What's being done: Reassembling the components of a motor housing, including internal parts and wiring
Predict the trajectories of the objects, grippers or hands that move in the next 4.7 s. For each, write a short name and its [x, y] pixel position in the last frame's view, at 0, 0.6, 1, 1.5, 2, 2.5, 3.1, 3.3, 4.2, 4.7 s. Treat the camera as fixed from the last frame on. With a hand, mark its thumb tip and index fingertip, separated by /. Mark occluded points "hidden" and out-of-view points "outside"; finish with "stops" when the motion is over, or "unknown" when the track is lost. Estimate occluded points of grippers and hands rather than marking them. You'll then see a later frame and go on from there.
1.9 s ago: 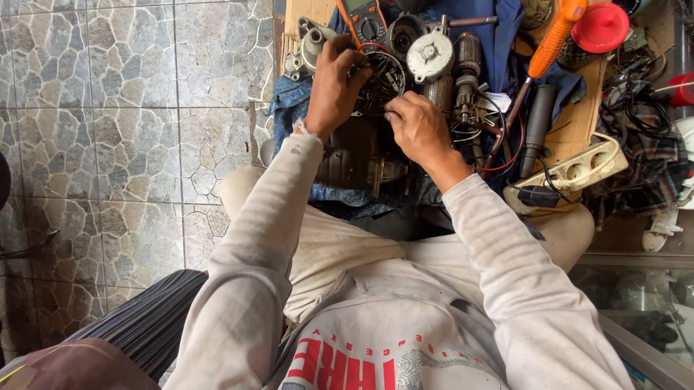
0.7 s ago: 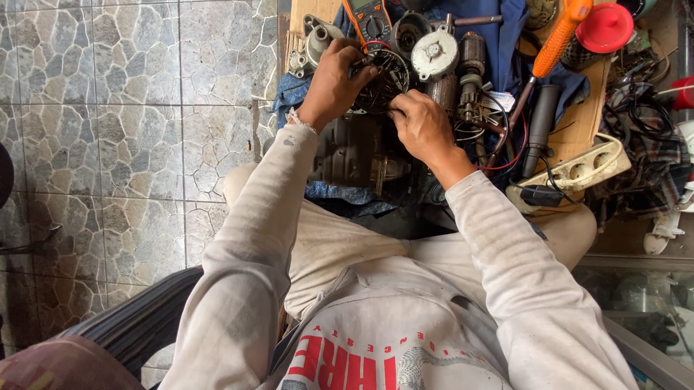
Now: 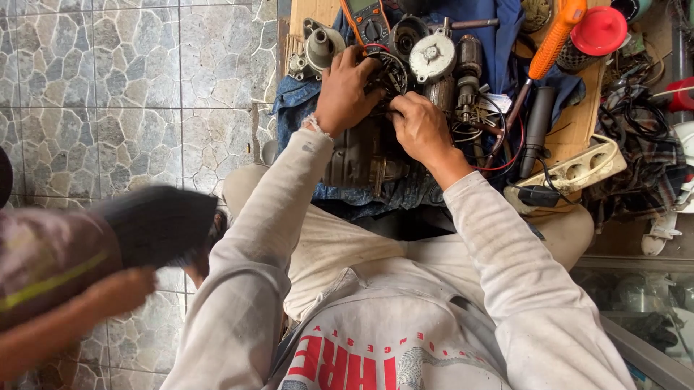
left hand: [379, 94]/[376, 64] [375, 78]/[371, 72] [376, 57]/[371, 66] [358, 99]/[360, 62] [376, 104]/[373, 80] [349, 93]/[353, 75] [361, 93]/[364, 85] [360, 81]/[356, 78] [367, 72]/[366, 67] [367, 92]/[361, 65]

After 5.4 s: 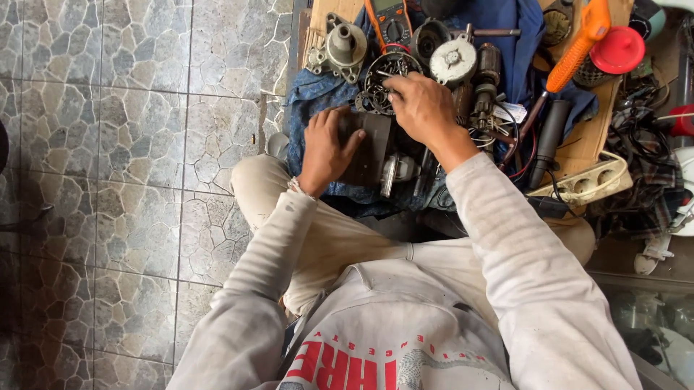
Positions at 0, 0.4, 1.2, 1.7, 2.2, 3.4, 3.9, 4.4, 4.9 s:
long metal bolts: hidden hidden [392, 91] hidden hidden [402, 84] [411, 90] [412, 90] [405, 93]
left hand: [366, 133]/[351, 108] [359, 143]/[338, 114] [364, 179]/[340, 136] [364, 180]/[340, 137] [365, 180]/[338, 136] [365, 145]/[338, 112] [397, 87]/[390, 80] [377, 66]/[378, 47] [383, 96]/[382, 88]
right hand: [395, 96]/[387, 89] [401, 100]/[403, 100] [410, 91]/[409, 93] [384, 76]/[383, 72] [384, 77]/[383, 74] [411, 91]/[412, 85] [415, 104]/[417, 95] [414, 103]/[419, 92] [409, 105]/[412, 96]

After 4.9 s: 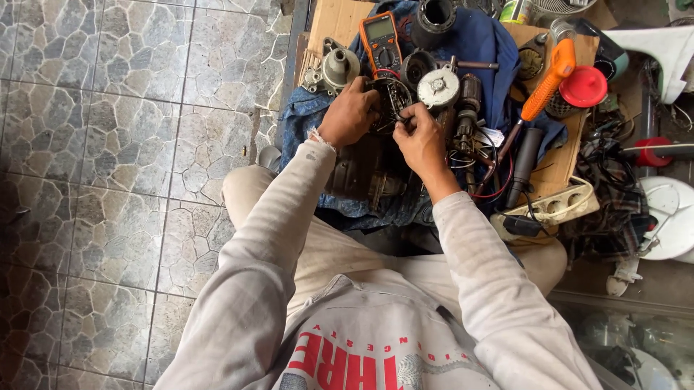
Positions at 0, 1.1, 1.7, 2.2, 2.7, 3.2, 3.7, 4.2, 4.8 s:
left hand: [377, 116]/[376, 108] [387, 125]/[380, 117] [366, 95]/[369, 101] [375, 117]/[372, 108] [372, 99]/[375, 95] [357, 112]/[364, 108] [373, 107]/[368, 99] [365, 92]/[376, 89] [366, 103]/[361, 103]

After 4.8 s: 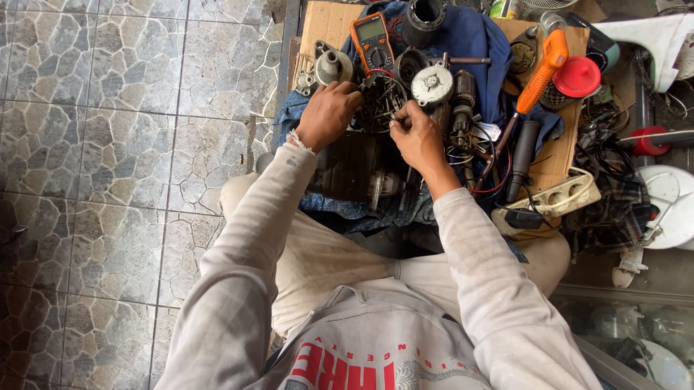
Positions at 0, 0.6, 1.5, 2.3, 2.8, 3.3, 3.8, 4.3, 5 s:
left hand: [360, 105]/[356, 105] [358, 109]/[364, 97] [371, 96]/[379, 86] [369, 116]/[368, 104] [369, 104]/[378, 92] [379, 96]/[377, 94] [365, 114]/[368, 95] [363, 106]/[361, 88] [376, 113]/[371, 83]

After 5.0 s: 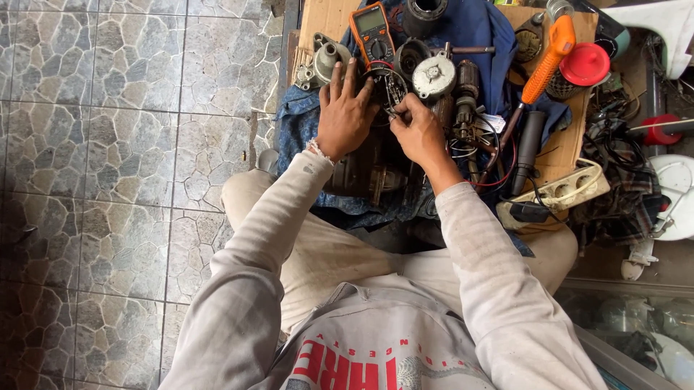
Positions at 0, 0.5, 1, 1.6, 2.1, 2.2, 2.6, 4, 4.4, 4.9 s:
left hand: [374, 107]/[369, 76] [379, 107]/[373, 76] [367, 107]/[363, 78] [372, 115]/[367, 101] [355, 96]/[359, 82] [361, 89]/[360, 83] [370, 84]/[366, 82] [359, 97]/[360, 95] [361, 89]/[360, 85] [372, 90]/[370, 85]

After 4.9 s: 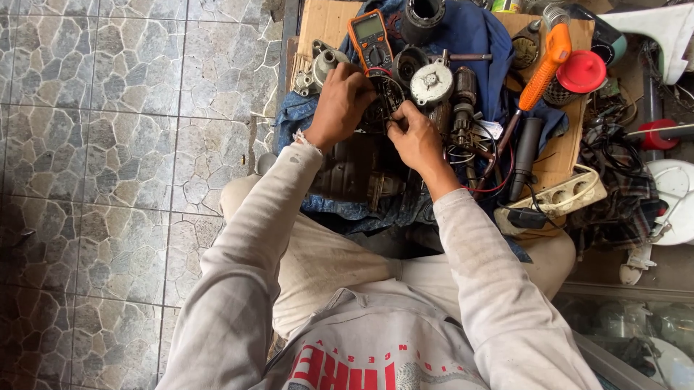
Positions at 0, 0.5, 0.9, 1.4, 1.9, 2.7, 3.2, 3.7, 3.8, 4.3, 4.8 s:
left hand: [372, 95]/[370, 90] [375, 95]/[364, 95] [359, 109]/[357, 107] [360, 110]/[357, 106] [367, 118]/[368, 108] [365, 111]/[366, 103] [364, 106]/[362, 103] [356, 107]/[360, 103] [361, 114]/[360, 105] stops

